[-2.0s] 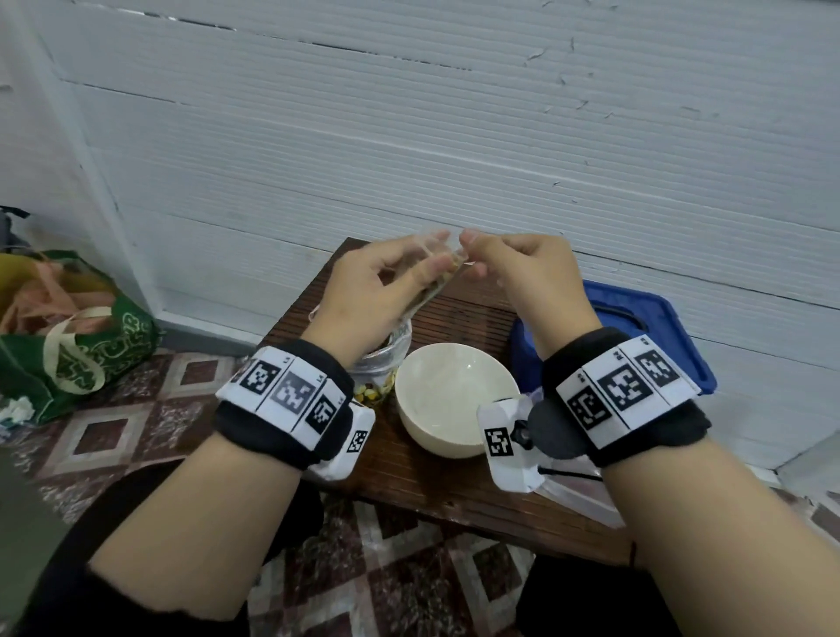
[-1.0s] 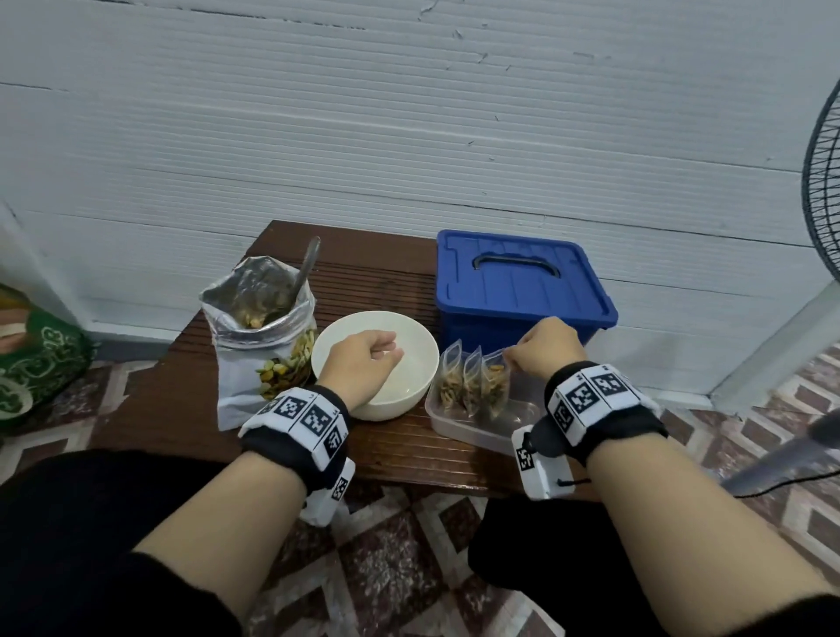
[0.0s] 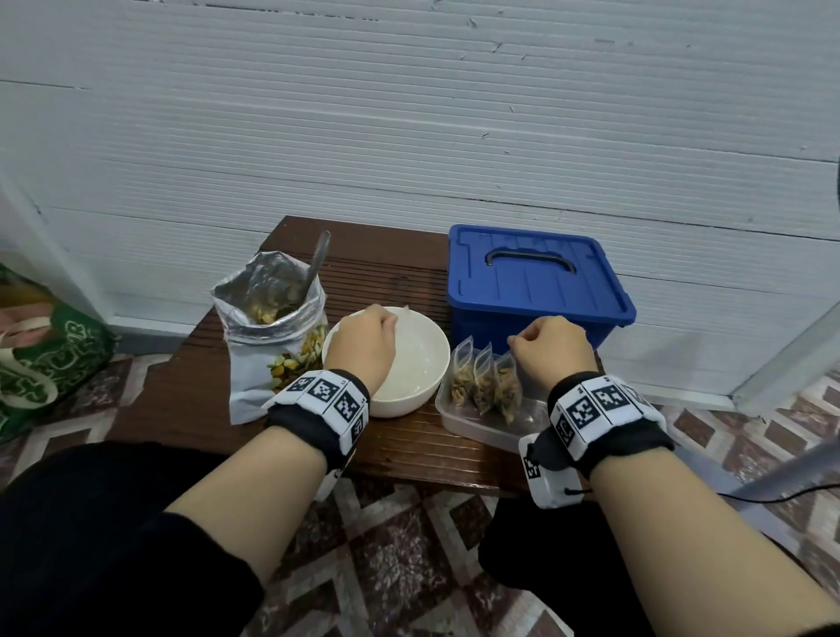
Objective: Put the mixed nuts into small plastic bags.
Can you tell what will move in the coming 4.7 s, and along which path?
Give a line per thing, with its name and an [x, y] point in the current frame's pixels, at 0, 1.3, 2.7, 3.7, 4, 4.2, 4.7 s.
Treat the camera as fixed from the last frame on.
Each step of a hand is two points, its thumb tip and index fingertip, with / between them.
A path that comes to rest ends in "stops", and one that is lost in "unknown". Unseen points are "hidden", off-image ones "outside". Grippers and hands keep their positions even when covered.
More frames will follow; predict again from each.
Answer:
small clear plastic bag: [394, 317] [435, 320] [211, 225] [223, 261] [214, 254] [203, 251] [226, 269]
metal spoon: [314, 267] [314, 267] [314, 267] [309, 279] [319, 275] [332, 263] [340, 234]
left hand: [391, 314]/[392, 324] [462, 356]/[446, 279] [252, 243]/[226, 204] [255, 274]/[239, 240] [248, 269]/[225, 227] [239, 266]/[216, 220] [262, 293]/[251, 254]
right hand: [511, 337]/[517, 349] [440, 321]/[454, 291] [339, 268]/[350, 262] [317, 245]/[314, 269] [346, 237]/[324, 255] [369, 219]/[349, 234] [383, 190]/[355, 210]

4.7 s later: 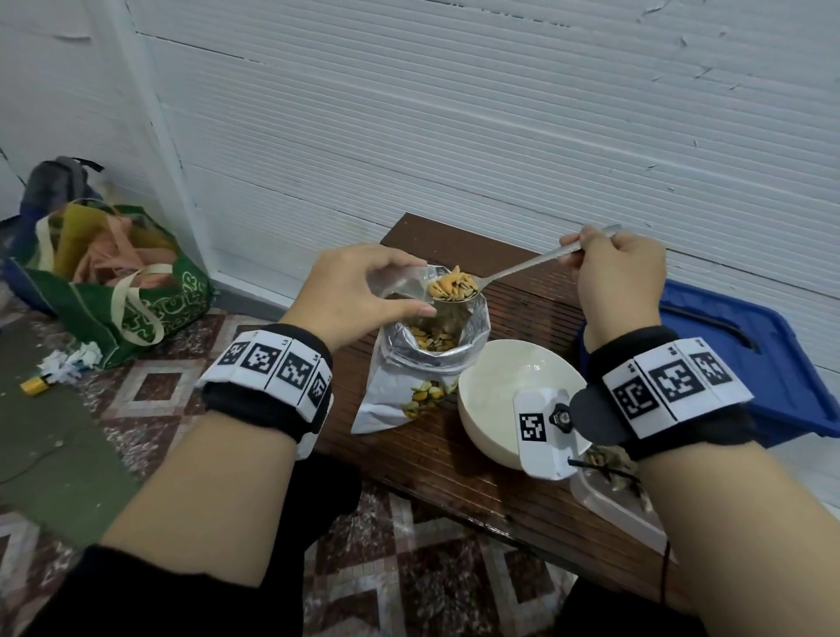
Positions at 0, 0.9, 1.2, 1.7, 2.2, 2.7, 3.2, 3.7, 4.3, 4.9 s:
small clear plastic bag: [402, 282] [404, 282] [404, 285] [405, 286] [398, 282] [422, 291] [395, 262] [399, 270] stops
metal spoon: [522, 267] [524, 257] [463, 309] [490, 309] [531, 278] [500, 254] [541, 234] [455, 318] [488, 308] [537, 272]
left hand: [434, 317]/[426, 270] [444, 303]/[424, 280] [449, 307]/[427, 280] [442, 316]/[428, 276] [429, 316]/[417, 276] [469, 323]/[449, 285] [432, 280]/[412, 261] [437, 288]/[421, 269] [437, 286]/[425, 265] [431, 302]/[418, 260]
right hand: [589, 230]/[558, 248] [591, 207]/[562, 223] [473, 289]/[465, 298] [521, 275]/[497, 296] [601, 236]/[569, 253] [549, 212]/[521, 228] [625, 185]/[589, 202] [462, 306]/[458, 315] [534, 267]/[507, 285] [608, 234]/[573, 248]

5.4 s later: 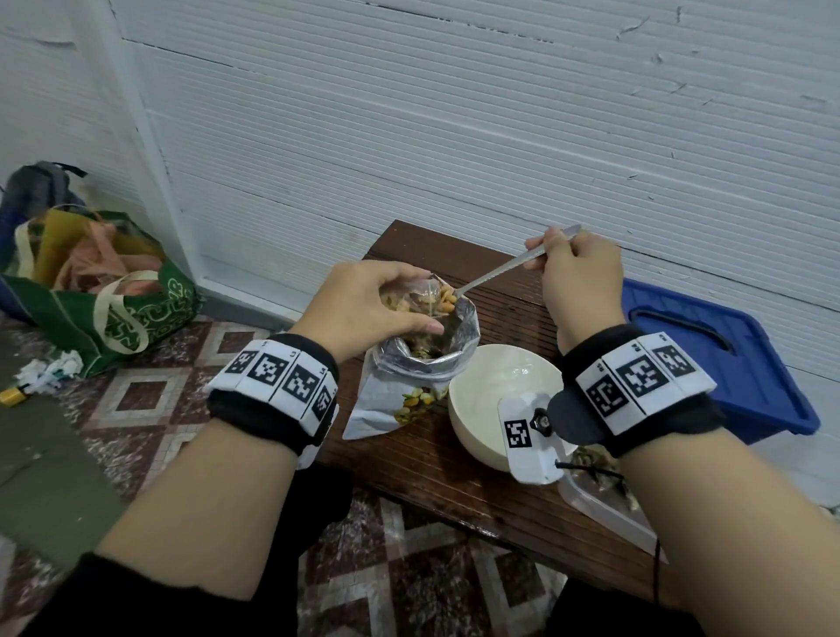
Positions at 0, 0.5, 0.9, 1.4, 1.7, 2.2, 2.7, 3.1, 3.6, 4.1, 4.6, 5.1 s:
small clear plastic bag: [412, 298] [399, 277] [398, 263] [407, 265] [450, 264] [606, 339] [707, 436] [683, 482] stops
small clear plastic bag: hidden hidden hidden hidden hidden hidden hidden hidden hidden hidden [575, 383] [601, 378]
metal spoon: [500, 271] [515, 242] [505, 279] [476, 307] stops
left hand: [446, 333]/[433, 276] [436, 294]/[419, 271] [424, 276]/[412, 257] [433, 275]/[424, 252] [479, 280]/[472, 253] [631, 356]/[639, 330] [611, 405]/[595, 381] [561, 400]/[548, 387] [550, 440]/[527, 391] [552, 386]/[544, 391] [581, 353]/[599, 353] [638, 406]/[604, 339]
right hand: [555, 228]/[523, 245] [581, 201]/[550, 214] [575, 235]/[545, 246] [484, 290]/[480, 315] [531, 272]/[516, 289] [646, 323]/[636, 357] [737, 398]/[734, 430] [701, 446]/[711, 479] [693, 423]/[689, 437] [677, 401]/[674, 414] [619, 386]/[612, 399] [629, 397]/[632, 408]

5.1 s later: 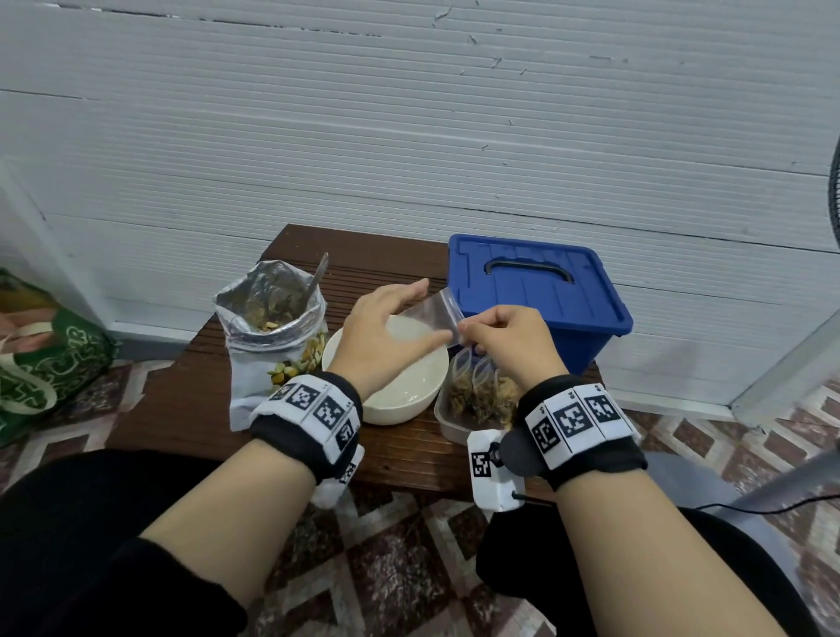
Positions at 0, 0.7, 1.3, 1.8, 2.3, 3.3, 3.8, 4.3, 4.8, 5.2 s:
small clear plastic bag: [430, 317] [437, 332] [432, 332] [419, 318] [286, 224] [241, 267] [243, 274] [240, 278] [255, 293] [239, 274]
metal spoon: [315, 280] [315, 280] [315, 280] [315, 280] [311, 287] [303, 301] [336, 297] [366, 266] [327, 257] [319, 231]
left hand: [454, 332]/[430, 283] [471, 361]/[455, 309] [462, 359]/[449, 319] [442, 341]/[436, 300] [322, 246]/[299, 194] [268, 280]/[256, 252] [276, 287]/[262, 253] [267, 302]/[255, 264] [282, 316]/[274, 278] [270, 290]/[255, 271]
right hand: [461, 329]/[459, 336] [456, 322]/[459, 340] [448, 311]/[443, 332] [508, 260]/[453, 310] [413, 245]/[389, 272] [306, 282]/[301, 291] [363, 260]/[343, 272] [415, 234]/[390, 245] [351, 226]/[330, 232] [353, 203]/[333, 202]

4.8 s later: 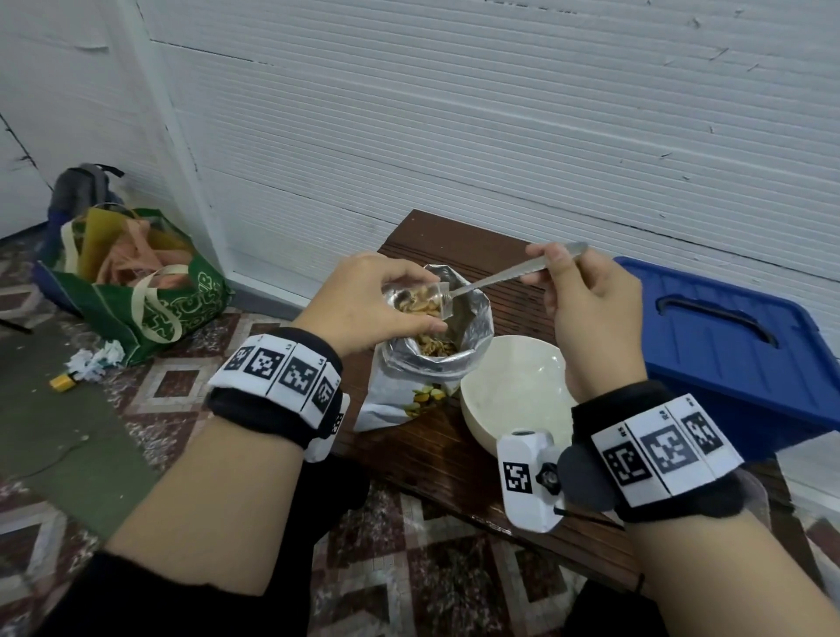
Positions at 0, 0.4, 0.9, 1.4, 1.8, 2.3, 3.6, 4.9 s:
small clear plastic bag: [420, 301] [410, 277] [406, 266] [404, 271] [399, 269] [403, 283] [400, 259] [411, 271]
metal spoon: [505, 274] [517, 248] [459, 309] [494, 317] [518, 305] [538, 268] [546, 237] [498, 312]
left hand: [446, 333]/[440, 286] [438, 301]/[425, 277] [437, 279]/[428, 258] [440, 286]/[432, 264] [433, 285]/[424, 261] [433, 307]/[426, 275] [425, 274]/[416, 258] [432, 286]/[429, 260]
right hand: [555, 248]/[528, 251] [586, 227]/[560, 223] [484, 293]/[465, 297] [526, 290]/[500, 303] [584, 271]/[552, 282] [619, 236]/[582, 246] [642, 202]/[603, 211] [544, 277]/[514, 289]

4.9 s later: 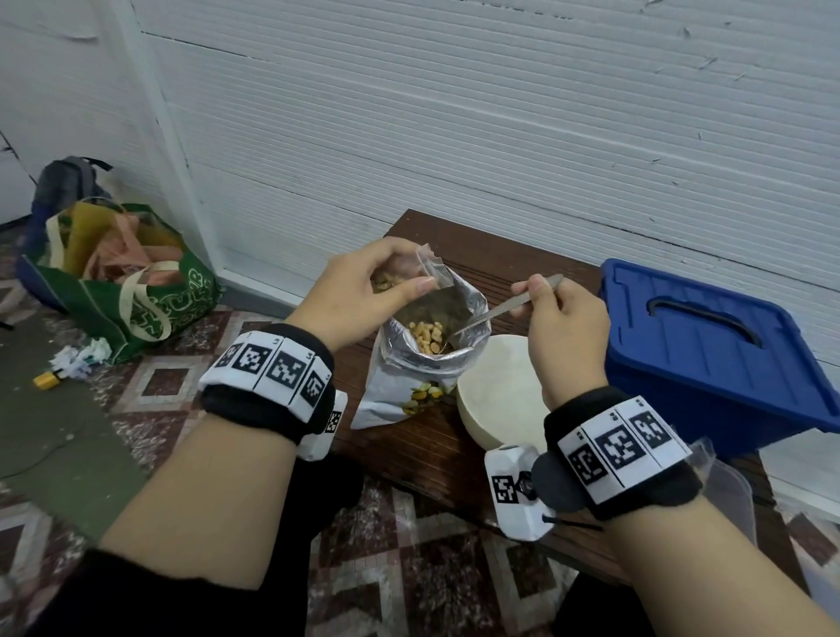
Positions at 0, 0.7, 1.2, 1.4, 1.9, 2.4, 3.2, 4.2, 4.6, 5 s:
small clear plastic bag: [411, 271] [398, 270] [411, 280] [419, 278] [416, 259] [394, 242] [501, 263] [627, 379] [706, 429] [777, 466]
metal spoon: [496, 311] [537, 271] [516, 256] [509, 252] [515, 208] [505, 278] hidden [482, 310] stops
left hand: [432, 285]/[428, 259] [423, 285]/[420, 255] [437, 303]/[435, 262] [447, 302]/[442, 257] [445, 276]/[430, 244] [413, 246]/[402, 228] [541, 267]/[528, 236] [628, 390]/[624, 358] [595, 404]/[597, 373] [563, 390]/[561, 367]
right hand: [541, 277]/[511, 289] [629, 233]/[592, 243] [587, 216]/[549, 228] [576, 214]/[541, 227] [577, 166]/[544, 177] [574, 235]/[545, 247] [600, 248]/[555, 287] [659, 349]/[660, 382] [733, 390]/[743, 430] [824, 430]/[826, 462]

